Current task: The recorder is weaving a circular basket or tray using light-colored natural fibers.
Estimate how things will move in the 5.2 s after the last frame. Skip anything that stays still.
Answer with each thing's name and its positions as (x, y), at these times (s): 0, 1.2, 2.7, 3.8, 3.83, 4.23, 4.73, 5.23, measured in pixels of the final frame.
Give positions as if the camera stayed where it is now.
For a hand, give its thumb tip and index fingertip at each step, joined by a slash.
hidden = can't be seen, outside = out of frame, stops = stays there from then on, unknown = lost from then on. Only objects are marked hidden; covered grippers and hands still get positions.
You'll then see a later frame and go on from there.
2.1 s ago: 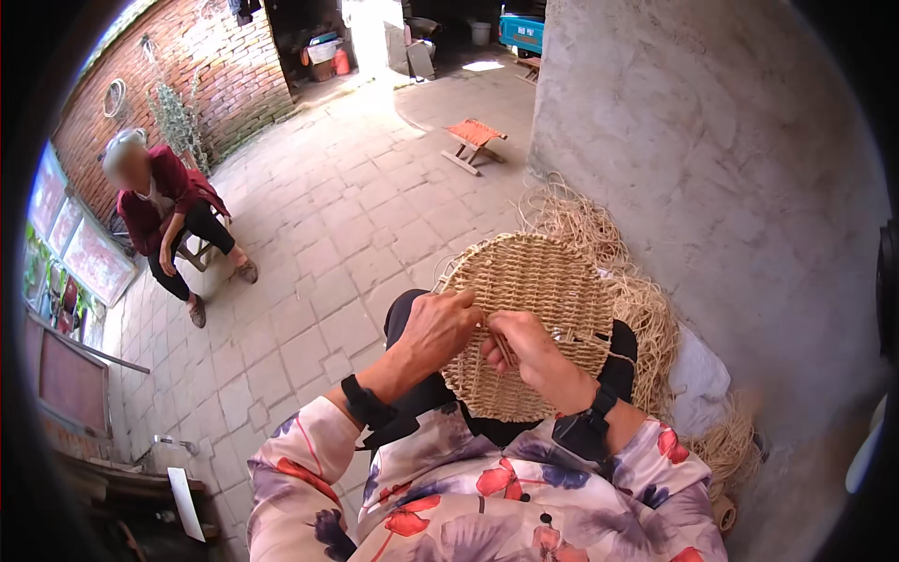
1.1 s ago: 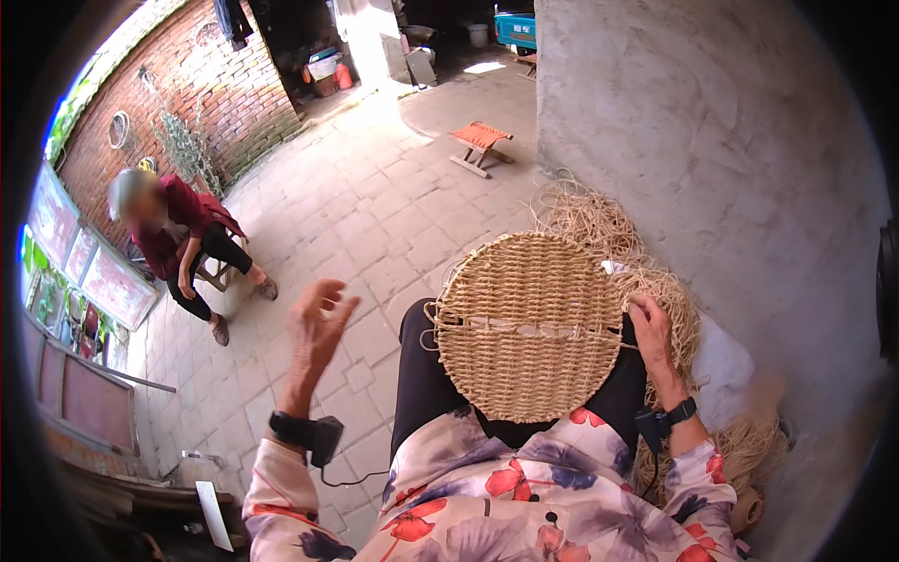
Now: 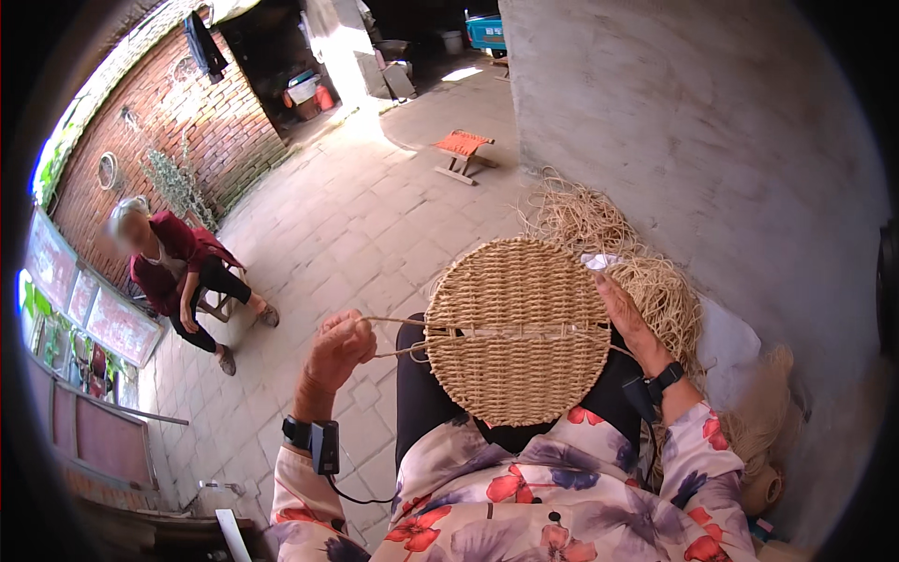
straw weaving strand: (386, 337) (501, 342) (469, 330) (367, 347) (371, 344) (425, 338) (403, 335) (421, 342)
left hand: (350, 324)/(358, 339) (399, 323)/(405, 317) (443, 334)/(445, 328) (312, 350)/(306, 330) (321, 347)/(314, 324) (412, 342)/(412, 340) (399, 350)/(405, 329) (413, 345)/(414, 347)
right hand: (601, 282)/(591, 270) (510, 334)/(510, 327) (464, 341)/(461, 330) (545, 267)/(553, 232) (545, 267)/(553, 232) (548, 269)/(553, 233) (525, 342)/(517, 329) (515, 350)/(507, 340)

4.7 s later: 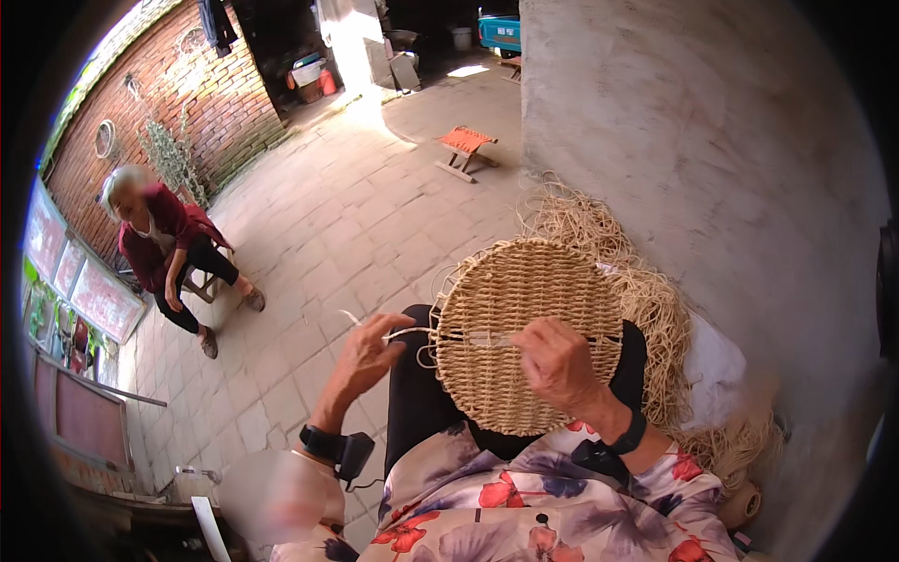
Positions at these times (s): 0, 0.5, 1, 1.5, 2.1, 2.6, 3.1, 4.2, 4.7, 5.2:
straw weaving strand: (400, 332) (419, 340) (413, 340) (414, 337) (417, 338) (439, 254) (472, 275) (427, 343) (424, 337) (438, 327)
left hand: (398, 348)/(405, 327) (415, 344)/(413, 346) (409, 343)/(406, 346) (409, 342)/(407, 341) (403, 344)/(401, 343) (426, 360)/(424, 346) (447, 331)/(443, 307) (450, 339)/(442, 309) (448, 339)/(447, 307) (446, 346)/(462, 337)
right hand: (531, 348)/(525, 336) (520, 356)/(513, 345) (588, 354)/(580, 343) (567, 357)/(556, 349) (492, 353)/(483, 341) (470, 312)/(472, 341) (499, 303)/(491, 339) (465, 347)/(461, 338) (465, 342)/(459, 335) (476, 340)/(471, 332)

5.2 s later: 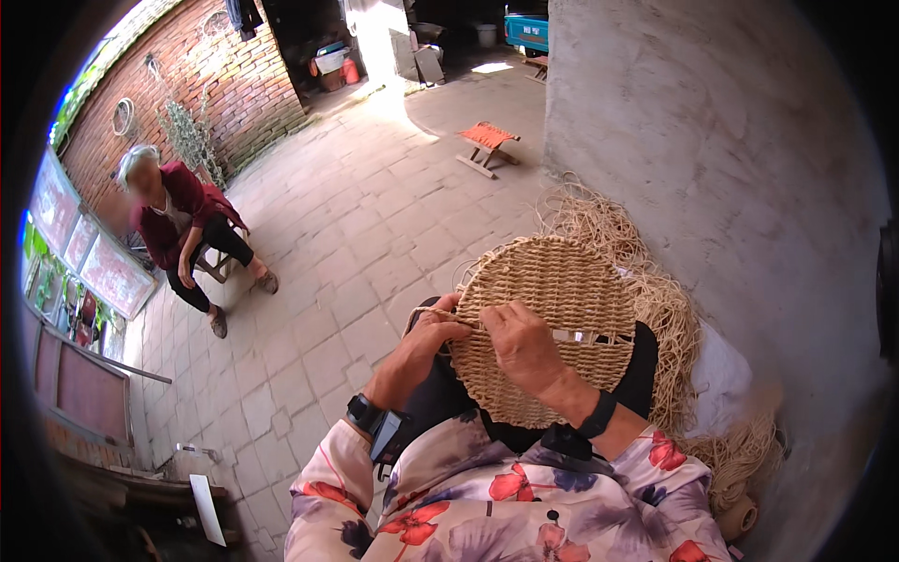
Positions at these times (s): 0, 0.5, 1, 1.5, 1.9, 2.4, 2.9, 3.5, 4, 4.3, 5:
straw weaving strand: (455, 316) (453, 316) (498, 327) (526, 332) (498, 324) (503, 327) (512, 322) (515, 323) (565, 330) (581, 333) (549, 329)
left hand: (463, 334)/(479, 326) (448, 328)/(459, 317) (451, 337)/(454, 326) (516, 340)/(519, 333) (487, 327)/(486, 321) (506, 332)/(507, 331) (507, 327)/(516, 311) (517, 330)/(522, 304) (559, 305)/(563, 297) (573, 333)/(573, 330) (544, 338)/(548, 334)
right hand: (493, 330)/(489, 321) (503, 324)/(506, 314) (558, 348)/(557, 338) (556, 346)/(560, 337) (523, 326)/(527, 326) (534, 331)/(537, 331) (540, 333)/(540, 331) (530, 334)/(533, 334) (600, 331)/(606, 331) (617, 334)/(626, 336) (583, 340)/(588, 339)

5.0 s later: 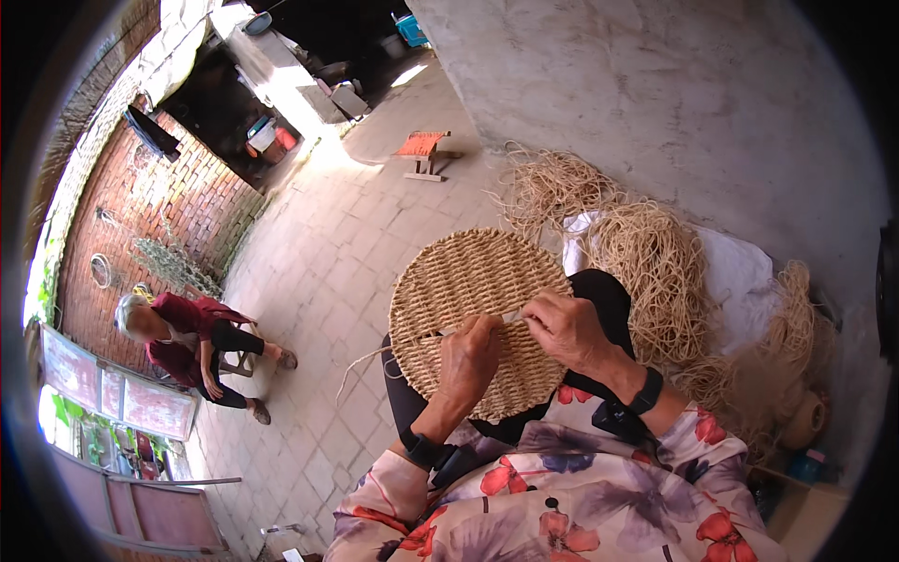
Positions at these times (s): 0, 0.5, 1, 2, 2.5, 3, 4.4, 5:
straw weaving strand: (492, 320) (493, 318) (490, 321) (483, 320) (554, 297) (539, 296) (545, 305) (541, 297)
left hand: (494, 329)/(496, 324) (491, 326)/(496, 302) (493, 326)/(484, 294) (477, 381)/(481, 374) (492, 343)/(497, 335) (517, 311)/(518, 308) (530, 320)/(531, 317) (545, 329)/(539, 289)
right hand: (529, 318)/(532, 315) (524, 319)/(527, 318) (523, 319)/(527, 320) (581, 308)/(580, 305) (612, 272)/(617, 274) (567, 294)/(573, 289) (567, 312)/(561, 301) (558, 306)/(555, 304)

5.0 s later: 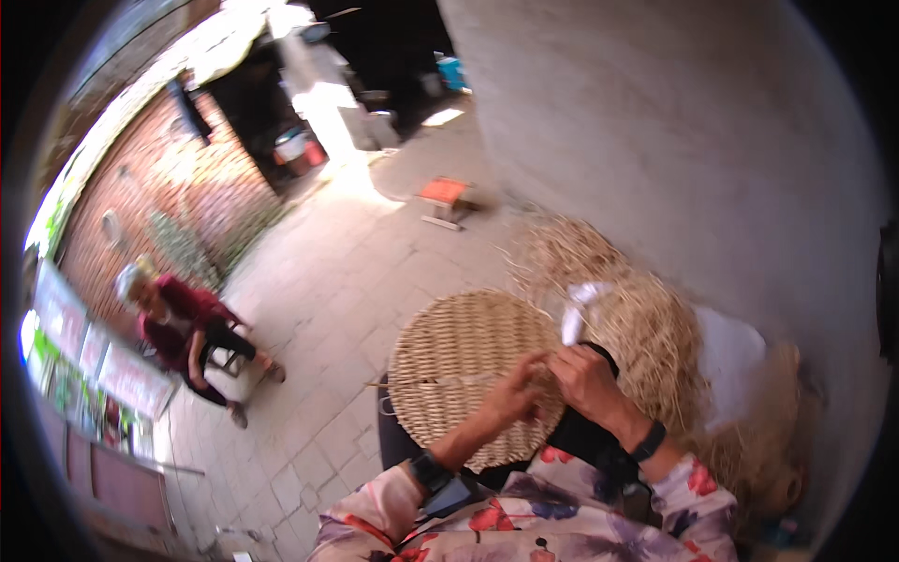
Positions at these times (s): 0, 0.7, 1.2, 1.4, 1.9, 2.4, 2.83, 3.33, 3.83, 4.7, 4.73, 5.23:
round woven straw basket: (476, 378) (483, 372) (490, 380) (488, 376) (489, 377) (480, 378) (484, 378) (488, 375) (501, 375) (490, 376) stops
straw weaving strand: (545, 362) (551, 361) (561, 367) (597, 361) (604, 366) (592, 365) (587, 372) (579, 381) (579, 365) (562, 362) (562, 362) (580, 371)
left hand: (544, 392)/(544, 354) (548, 390)/(547, 351) (569, 400)/(567, 354) (532, 430)/(542, 398) (495, 443)/(504, 434) (430, 391)/(431, 383) (442, 391)/(442, 385) (536, 386)/(546, 377) (544, 376)/(551, 371) (543, 373)/(546, 368) (544, 372)/(547, 368) (559, 373)/(559, 369)
right hand: (560, 373)/(557, 370) (566, 370)/(562, 365) (568, 377)/(568, 368) (623, 356)/(630, 352) (631, 358)/(635, 363) (541, 383)/(531, 377) (609, 374)/(605, 363) (588, 391)/(593, 379) (592, 360)/(592, 359) (563, 369)/(555, 369) (563, 369)/(554, 369) (586, 377)/(587, 368)

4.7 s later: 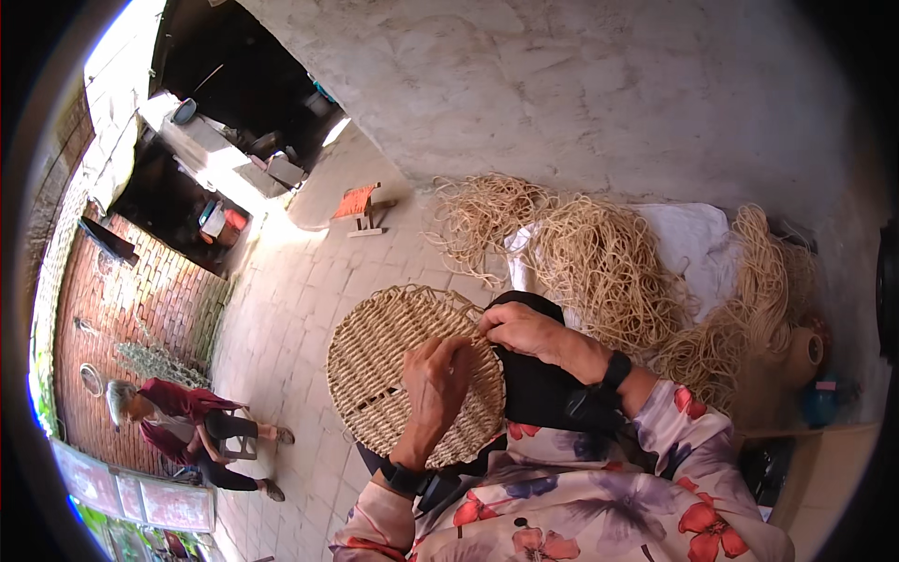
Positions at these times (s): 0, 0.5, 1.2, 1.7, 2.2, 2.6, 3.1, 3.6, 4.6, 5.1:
straw weaving strand: (475, 334) (501, 335) (434, 351) (359, 346) (365, 361) (364, 399) (464, 359) (479, 399) (476, 404) (382, 388)
left hand: (464, 351)/(465, 346) (481, 345)/(477, 342) (373, 371)/(385, 359) (355, 410)/(363, 403) (365, 433)/(381, 426) (391, 446)/(405, 443) (451, 425)/(458, 403) (444, 370)/(440, 366) (446, 364)/(444, 360) (320, 425)/(315, 426)
right hand: (487, 338)/(480, 341) (515, 335)/(514, 325) (501, 335)/(507, 332) (489, 328)/(487, 327) (453, 359)/(443, 361) (385, 409)/(376, 405) (479, 347)/(474, 344) (471, 349)/(478, 348) (465, 354)/(460, 362) (489, 323)/(478, 318)

